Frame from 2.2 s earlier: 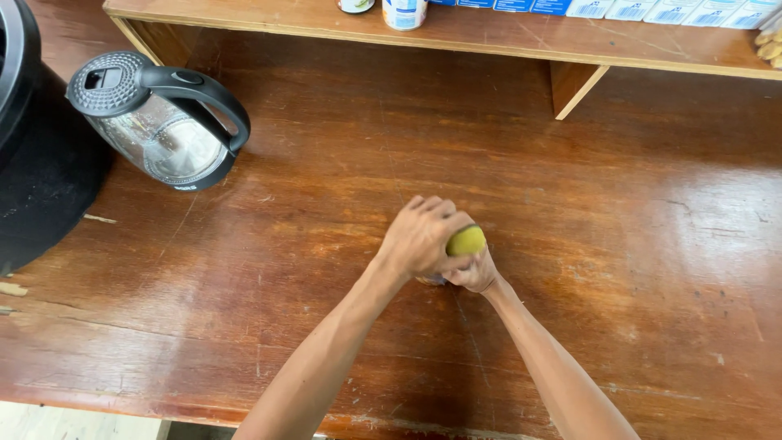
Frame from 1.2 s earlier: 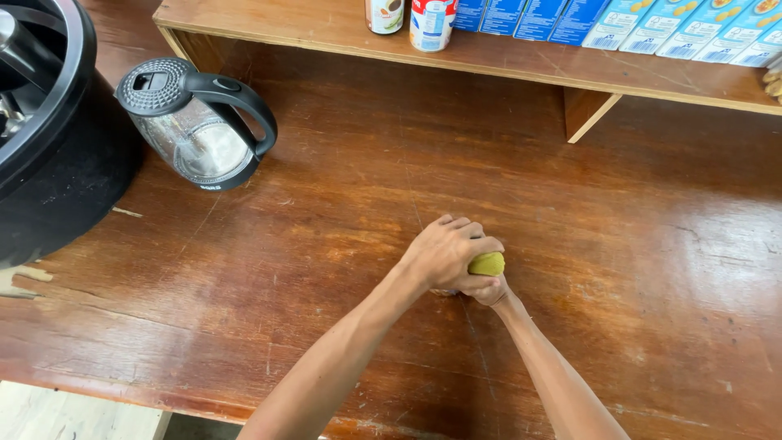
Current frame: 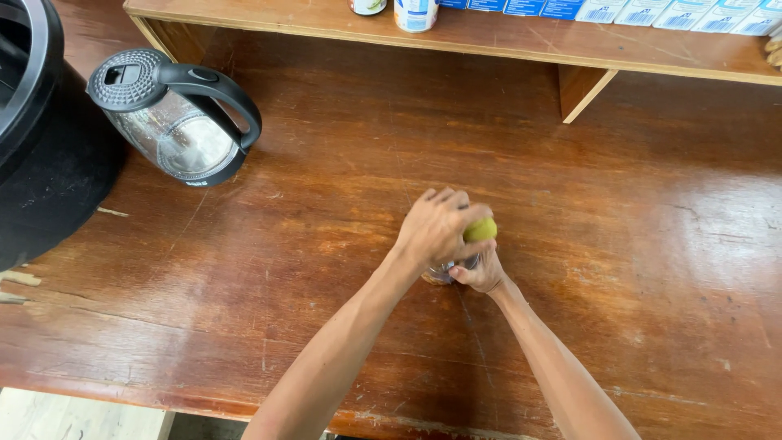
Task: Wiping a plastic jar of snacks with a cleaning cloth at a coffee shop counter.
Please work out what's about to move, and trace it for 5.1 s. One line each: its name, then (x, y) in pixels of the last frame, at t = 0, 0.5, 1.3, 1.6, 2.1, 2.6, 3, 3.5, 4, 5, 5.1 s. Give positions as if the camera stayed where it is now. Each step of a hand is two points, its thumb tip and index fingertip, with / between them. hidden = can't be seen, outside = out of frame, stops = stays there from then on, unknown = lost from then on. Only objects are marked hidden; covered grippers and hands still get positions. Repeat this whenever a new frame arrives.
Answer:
yellow-green cleaning cloth: (479, 230) (481, 240) (472, 234) (470, 254) (473, 241) (474, 248) (476, 233) (479, 235) (478, 240) (473, 225) (469, 213)
left hand: (490, 245)/(484, 217) (491, 258)/(491, 228) (478, 249)/(481, 221) (476, 273)/(482, 242) (481, 258)/(482, 230) (482, 267)/(482, 238) (487, 250)/(483, 221) (491, 250)/(487, 222) (487, 256)/(486, 227) (481, 241)/(475, 211) (476, 230)/(468, 201)
right hand: (444, 268)/(442, 251) (445, 270)/(446, 253) (441, 267)/(444, 247) (437, 270)/(441, 251) (444, 256)/(450, 229) (441, 265)/(442, 234) (434, 272)/(440, 230) (425, 278)/(435, 232) (421, 277)/(434, 230) (432, 281)/(435, 252) (430, 281)/(450, 234)

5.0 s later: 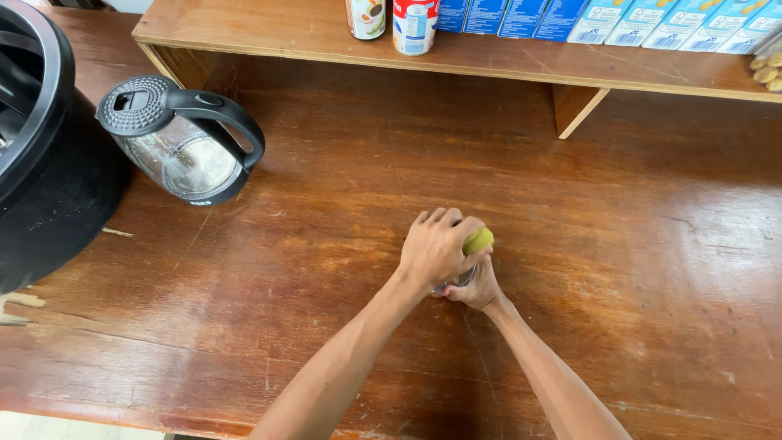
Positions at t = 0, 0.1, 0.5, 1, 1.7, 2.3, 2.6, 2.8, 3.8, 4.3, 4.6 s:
yellow-green cleaning cloth: (477, 241) (472, 230) (467, 232) (455, 236) (459, 259) (462, 254) (468, 263) (475, 239) (463, 251) (466, 259) (475, 255)
left hand: (485, 257)/(478, 228) (479, 246)/(471, 217) (476, 244)/(470, 214) (464, 248)/(461, 223) (464, 277)/(464, 252) (467, 269)/(466, 244) (478, 280)/(477, 253) (479, 254)/(472, 229) (474, 267)/(464, 241) (476, 274)/(471, 249) (482, 269)/(476, 243)
right hand: (436, 296)/(439, 267) (434, 297)/(453, 249) (435, 294)/(444, 249) (432, 293)/(444, 236) (442, 293)/(450, 237) (441, 293)/(450, 240) (439, 293)/(447, 245) (442, 294)/(444, 253) (442, 293)/(451, 237) (440, 293)/(445, 242) (441, 289)/(443, 262)

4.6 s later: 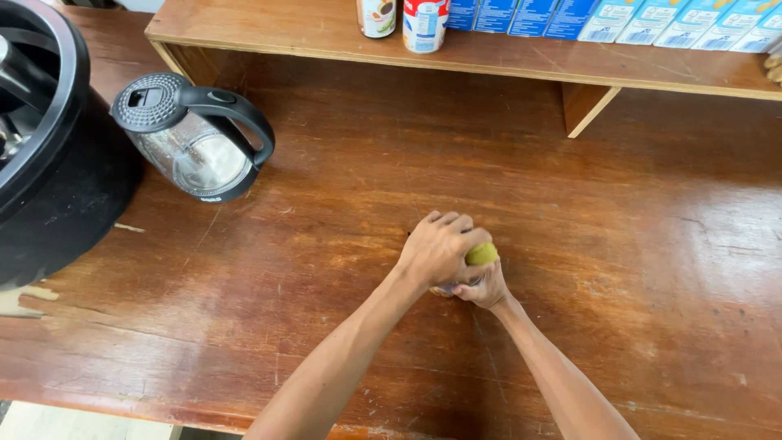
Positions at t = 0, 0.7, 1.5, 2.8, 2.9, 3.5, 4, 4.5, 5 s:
yellow-green cleaning cloth: (480, 253) (474, 259) (427, 213) (446, 255) (438, 240) (437, 226) (455, 247) (451, 242) (457, 237)
clear plastic jar of snacks: (455, 281) (454, 287) (450, 268) (464, 260) (458, 264) (459, 255) (464, 252) (468, 232) (463, 234)
left hand: (487, 268)/(481, 242) (481, 276)/(477, 247) (443, 203)/(436, 187) (463, 267)/(456, 235) (452, 249)/(441, 220) (454, 238)/(437, 206) (469, 262)/(463, 226) (467, 253)/(457, 218) (473, 252)/(462, 215)
right hand: (446, 287)/(448, 260) (438, 294)/(448, 260) (439, 289)/(467, 231) (474, 245)/(455, 234) (474, 253)/(458, 224) (477, 240)/(456, 239) (476, 229)/(453, 236) (479, 220)/(473, 215) (477, 217)/(466, 214)

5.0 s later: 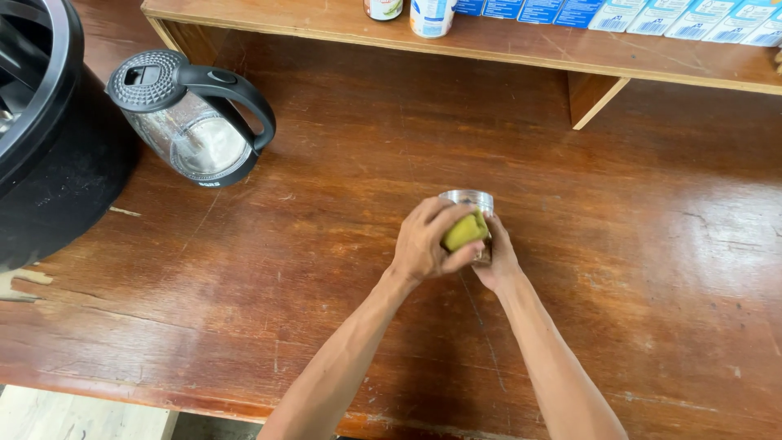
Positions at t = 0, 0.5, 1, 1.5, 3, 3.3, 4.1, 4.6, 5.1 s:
yellow-green cleaning cloth: (466, 231) (452, 203) (444, 192) (442, 192) (451, 219) (441, 211) (451, 231) (447, 217) (436, 200)
clear plastic jar of snacks: (468, 227) (465, 233) (460, 235) (465, 233) (467, 240) (467, 237) (472, 233) (463, 245) (460, 242)
left hand: (481, 246)/(471, 208) (470, 215)/(455, 183) (459, 199)/(442, 169) (454, 199)/(439, 170) (468, 227)/(457, 195) (456, 218)/(441, 190) (467, 240)/(455, 211) (463, 224)/(448, 196) (447, 204)/(432, 179)
right hand: (483, 211)/(471, 208) (478, 211)/(460, 218) (484, 219)/(456, 220) (491, 219)/(458, 215) (492, 220)/(459, 217) (483, 218)/(455, 217) (481, 219)/(469, 216) (468, 218)/(470, 238) (473, 220)/(457, 226)

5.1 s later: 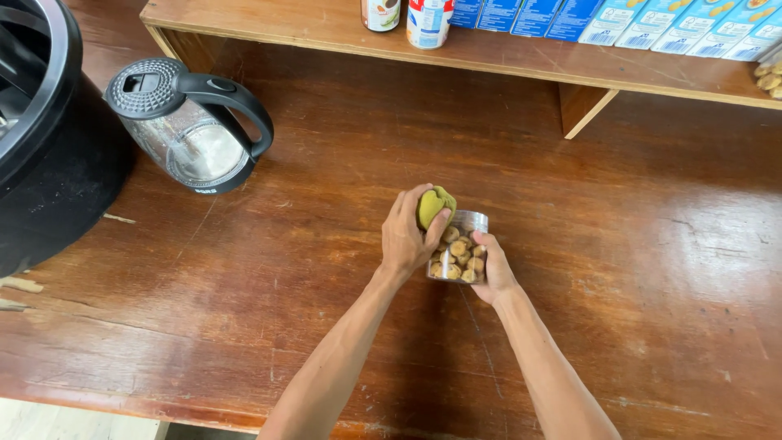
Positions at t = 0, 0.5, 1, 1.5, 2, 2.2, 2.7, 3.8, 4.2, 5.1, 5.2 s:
yellow-green cleaning cloth: (435, 207) (445, 213) (460, 239) (452, 222) (455, 222) (446, 211) (437, 214) (451, 212) (468, 239) (449, 211) (444, 210)
clear plastic jar of snacks: (458, 248) (463, 244) (472, 242) (463, 250) (463, 252) (461, 255) (461, 256) (469, 244) (474, 240) (464, 250) (460, 252)
left hand: (445, 211)/(431, 186) (454, 220)/(442, 190) (473, 248)/(466, 216) (467, 230)/(456, 200) (470, 229)/(458, 199) (458, 213)/(443, 192) (444, 205)/(430, 194) (464, 216)/(449, 191) (484, 250)/(474, 216) (461, 218)/(446, 191) (455, 214)/(439, 191)
right hand: (471, 226)/(455, 232) (490, 220)/(459, 226) (481, 221)/(465, 228) (477, 225)/(455, 230) (470, 231)/(459, 233) (471, 233)/(460, 237) (486, 226)/(455, 234) (490, 223)/(465, 228) (490, 218)/(478, 218) (478, 234)/(462, 229) (475, 235)/(459, 232)

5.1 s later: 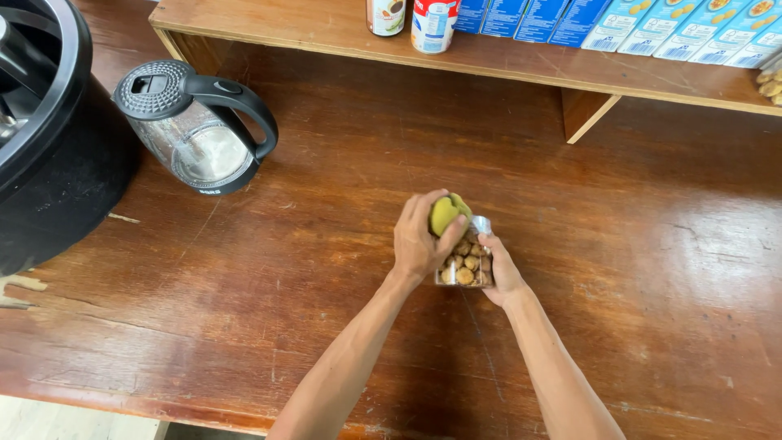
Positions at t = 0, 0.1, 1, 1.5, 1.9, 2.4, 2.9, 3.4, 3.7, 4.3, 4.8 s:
yellow-green cleaning cloth: (450, 214) (445, 212) (464, 235) (446, 212) (467, 243) (450, 216) (443, 211) (455, 234) (439, 212) stops
left hand: (462, 221)/(446, 194) (456, 217)/(440, 193) (479, 243)/(467, 213) (460, 215)/(442, 191) (480, 254)/(475, 221) (462, 223)/(446, 197) (451, 214)/(438, 191) (470, 246)/(458, 210) (449, 215)/(432, 191) stops
right hand: (479, 236)/(463, 232) (475, 237)/(459, 235) (481, 227)/(459, 238) (482, 235)/(458, 238) (492, 227)/(469, 230) (487, 232)/(455, 233) (491, 228)/(458, 232) (495, 222)/(463, 225) (492, 225)/(455, 233) (491, 228)/(458, 233) (476, 236)/(467, 224)

